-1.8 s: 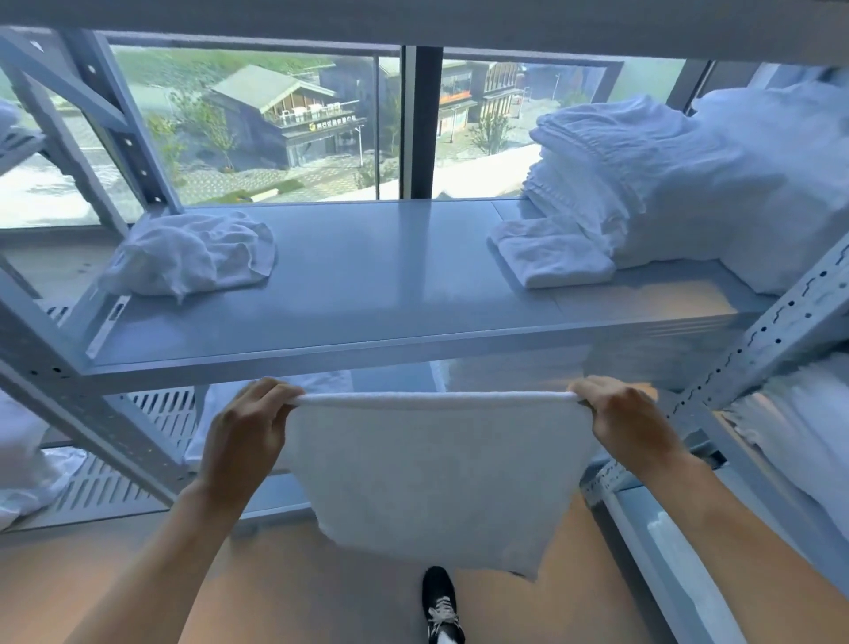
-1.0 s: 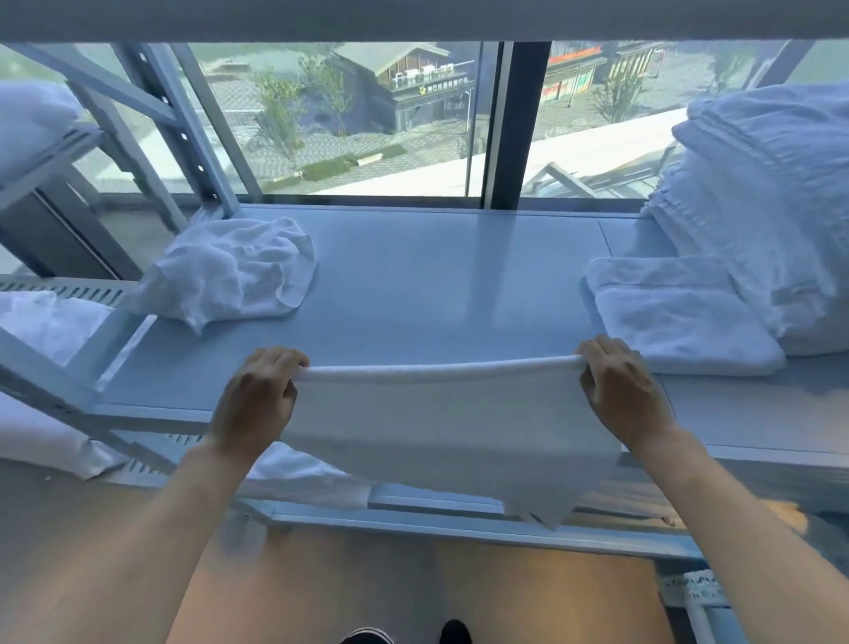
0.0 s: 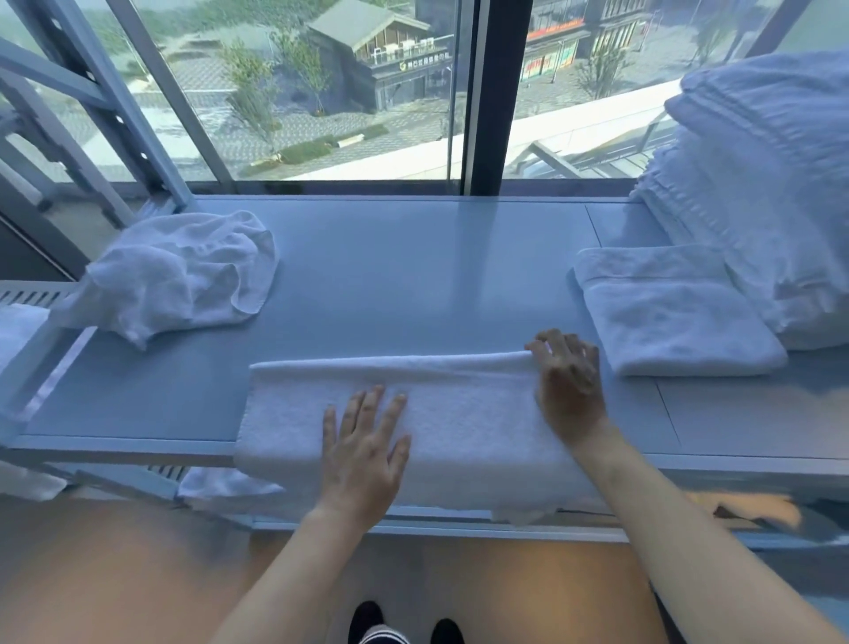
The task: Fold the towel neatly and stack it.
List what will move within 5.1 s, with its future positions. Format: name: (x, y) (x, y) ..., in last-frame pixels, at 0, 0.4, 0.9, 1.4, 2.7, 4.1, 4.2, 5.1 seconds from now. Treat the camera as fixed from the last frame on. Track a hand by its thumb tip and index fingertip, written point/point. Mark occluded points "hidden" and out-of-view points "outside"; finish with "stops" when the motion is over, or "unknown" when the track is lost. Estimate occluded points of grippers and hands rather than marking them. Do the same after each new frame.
white terry towel: (418, 436) (427, 435) (428, 388) (421, 372) (434, 315) (428, 311) (429, 311) (432, 321)
left hand: (402, 434)/(398, 394) (406, 428)/(400, 385) (412, 324)/(410, 296) (387, 412)/(387, 384) (419, 420)/(424, 390) (478, 415)/(480, 406) (470, 412)/(476, 405) (466, 417)/(476, 413)
right hand: (558, 378)/(536, 354) (480, 437)/(480, 388) (471, 333)/(476, 300) (490, 334)/(484, 308) (479, 401)/(471, 366) (538, 418)/(518, 389) (544, 422)/(524, 388) (587, 426)/(565, 401)

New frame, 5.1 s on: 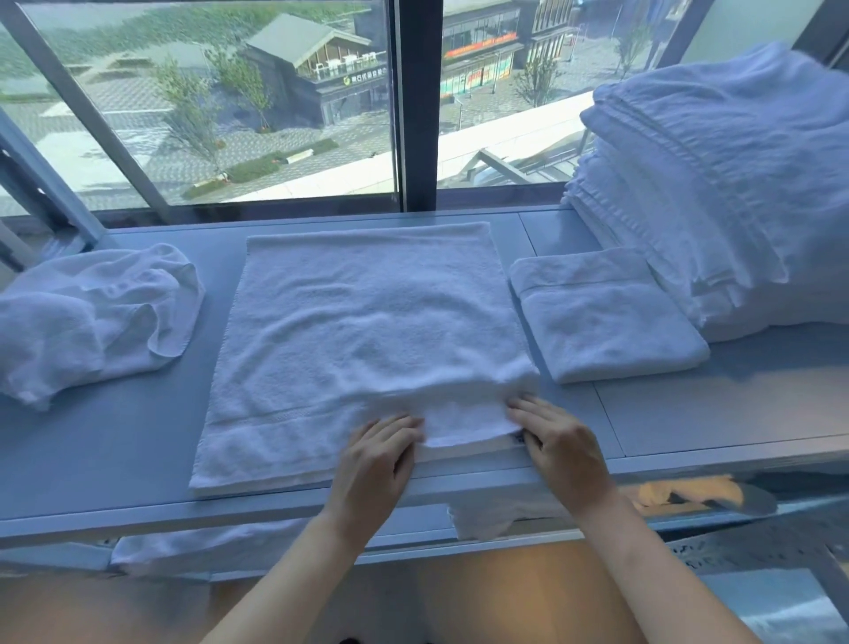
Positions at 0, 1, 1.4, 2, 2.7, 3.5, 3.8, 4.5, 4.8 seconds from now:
white terry towel: (367, 348) (378, 368) (368, 370) (365, 384) (364, 388) (365, 415) (371, 453) stops
left hand: (410, 446)/(419, 441) (391, 449)/(398, 427) (337, 454)/(332, 405) (348, 443)/(341, 395) (373, 393)/(363, 352) (312, 395)/(304, 358) (320, 478)/(306, 424) (312, 484)/(306, 433) (296, 500)/(288, 444)
right hand: (533, 440)/(509, 416) (437, 434)/(437, 384) (479, 396)/(489, 353) (453, 324)/(462, 295) (451, 280)/(463, 255) (417, 376)/(412, 338) (439, 452)/(433, 403) (455, 469)/(446, 418) (476, 515)/(462, 427)

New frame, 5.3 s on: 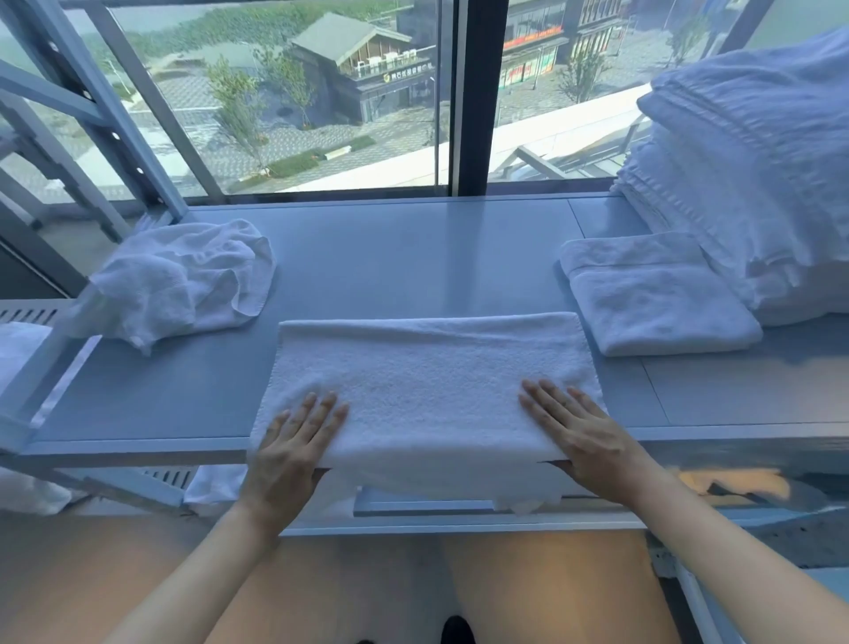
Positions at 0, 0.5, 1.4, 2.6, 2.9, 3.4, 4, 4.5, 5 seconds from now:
white terry towel: (430, 412) (366, 496) outside (389, 374) (387, 374) (381, 372) (374, 338) (383, 362) (386, 362)
left hand: (329, 453)/(339, 407) (199, 553)/(232, 534) outside/(210, 625) (281, 357)/(300, 332) (375, 472)/(375, 410) (245, 442)/(284, 408) (221, 268)/(251, 240) (229, 429)/(265, 397) (346, 351)/(343, 318)
right hand: (542, 455)/(529, 393) (568, 522)/(520, 495) outside/(604, 615) (473, 377)/(464, 349) (423, 467)/(420, 396) (531, 419)/(497, 398) (534, 259)/(506, 241) (556, 420)/(515, 390) (405, 342)/(412, 309)

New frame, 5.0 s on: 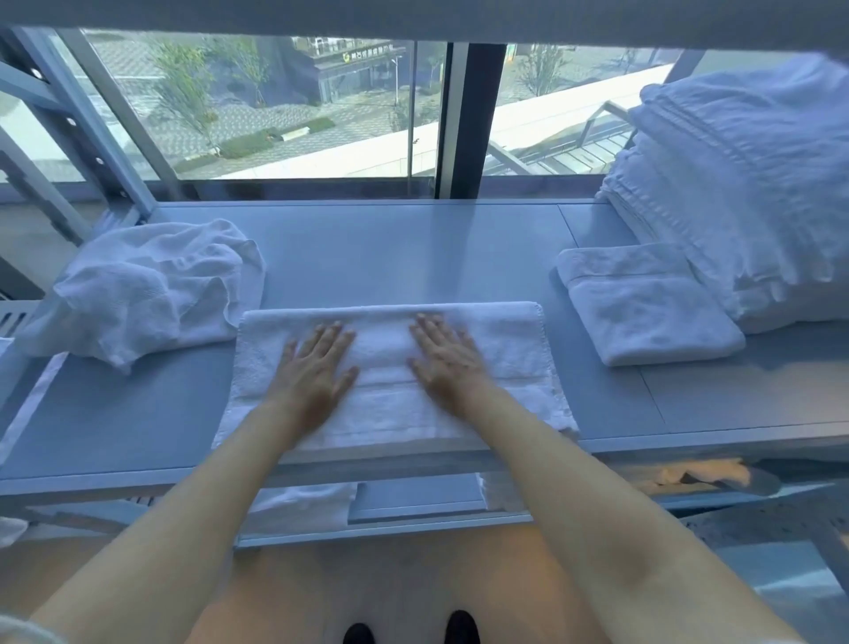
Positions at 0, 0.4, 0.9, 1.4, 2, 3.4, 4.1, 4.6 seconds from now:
white terry towel: (394, 376) (400, 380) (382, 402) (400, 403) (415, 416) (257, 596) outside (494, 550)
left hand: (353, 366)/(346, 330) (342, 377)/(331, 337) (343, 429)/(321, 390) (380, 421)/(369, 373) (403, 470)/(393, 407) outside/(210, 635) outside (422, 530)/(441, 493)
right hand: (414, 356)/(419, 321) (482, 339)/(492, 309) (392, 395)/(399, 353) (401, 413)/(409, 365) (430, 449)/(427, 392) (365, 607)/(308, 586) outside/(488, 626) (586, 503)/(538, 470)

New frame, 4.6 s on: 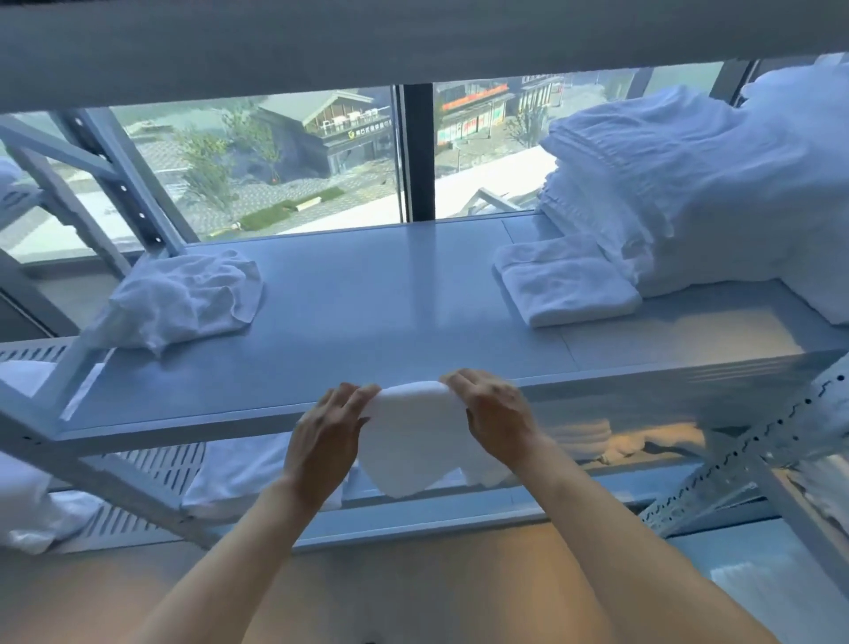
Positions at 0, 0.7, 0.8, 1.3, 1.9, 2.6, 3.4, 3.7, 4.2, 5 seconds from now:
white terry towel: (414, 433) (358, 333) (364, 334) (378, 312) (370, 313) (375, 317) (455, 294) (423, 301) (348, 330) (338, 332)
folded white towel: (564, 280) (564, 280) (564, 280) (564, 280) (564, 280) (564, 280) (557, 288) (535, 300) (502, 323) (525, 328)
left hand: (362, 422)/(372, 392) (304, 338)/(319, 318) (318, 350)/(334, 335) (358, 384)/(368, 359) (320, 371)/(336, 347) (358, 348)/(360, 324) (430, 327)/(424, 306) (400, 337)/(396, 315) (325, 371)/(326, 344) (306, 353)/(292, 325)
right hand: (481, 396)/(446, 377) (399, 322)/(393, 302) (391, 345)/(388, 327) (408, 339)/(402, 324) (444, 371)/(414, 339) (401, 327)/(405, 302) (514, 302)/(522, 282) (491, 315)/(500, 292) (409, 337)/(418, 320) (372, 332)/(391, 304)

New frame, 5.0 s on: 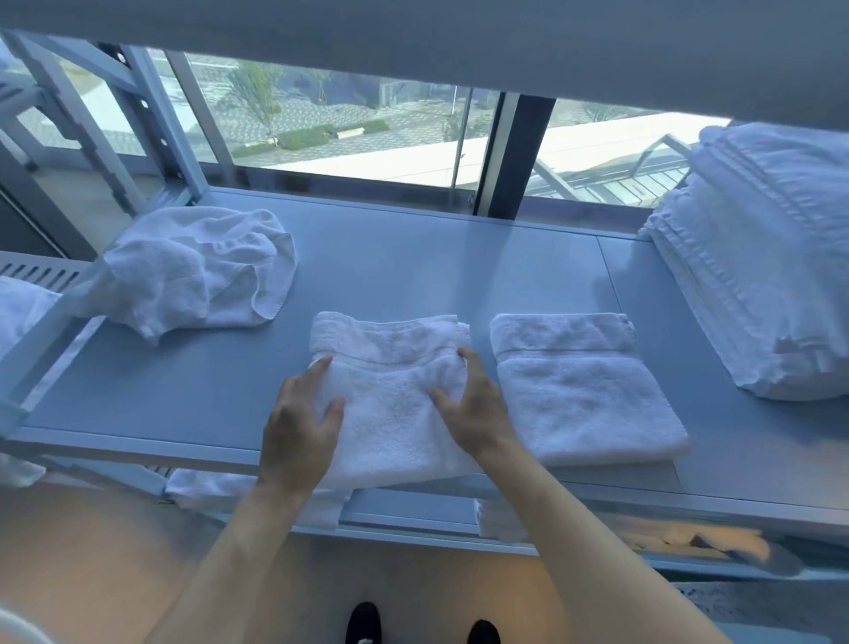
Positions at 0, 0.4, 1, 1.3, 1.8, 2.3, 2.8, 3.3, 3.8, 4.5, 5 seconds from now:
white terry towel: (393, 398) (526, 362) (595, 381) (617, 376) (687, 358) (712, 360) (667, 349) stops
folded white towel: (584, 388) (584, 388) (642, 390) (677, 391) (689, 368) (719, 370) (667, 363) stops
crumpled white towel: (190, 270) (190, 270) (190, 270) (190, 270) (190, 270) (190, 270) (190, 270) (190, 270) (261, 280) (454, 342) (390, 365)
left hand: (340, 401)/(329, 358) (465, 364)/(454, 318) (542, 394)/(527, 358) (563, 384)/(548, 350) (639, 359)/(621, 327) (577, 350)/(561, 314) (312, 316)/(298, 284) (191, 327)/(177, 286) (204, 339)/(213, 311) (409, 401)/(422, 389) (167, 357)/(206, 334)
right hand: (430, 386)/(459, 348) (566, 350)/(596, 308) (630, 378)/(642, 346) (620, 375)/(614, 343) (693, 359)/(689, 328) (625, 343)/(625, 312) (386, 312)/(391, 283) (221, 306)/(230, 266) (259, 323)/(258, 297) (473, 408)/(475, 384) (394, 354)/(392, 313)

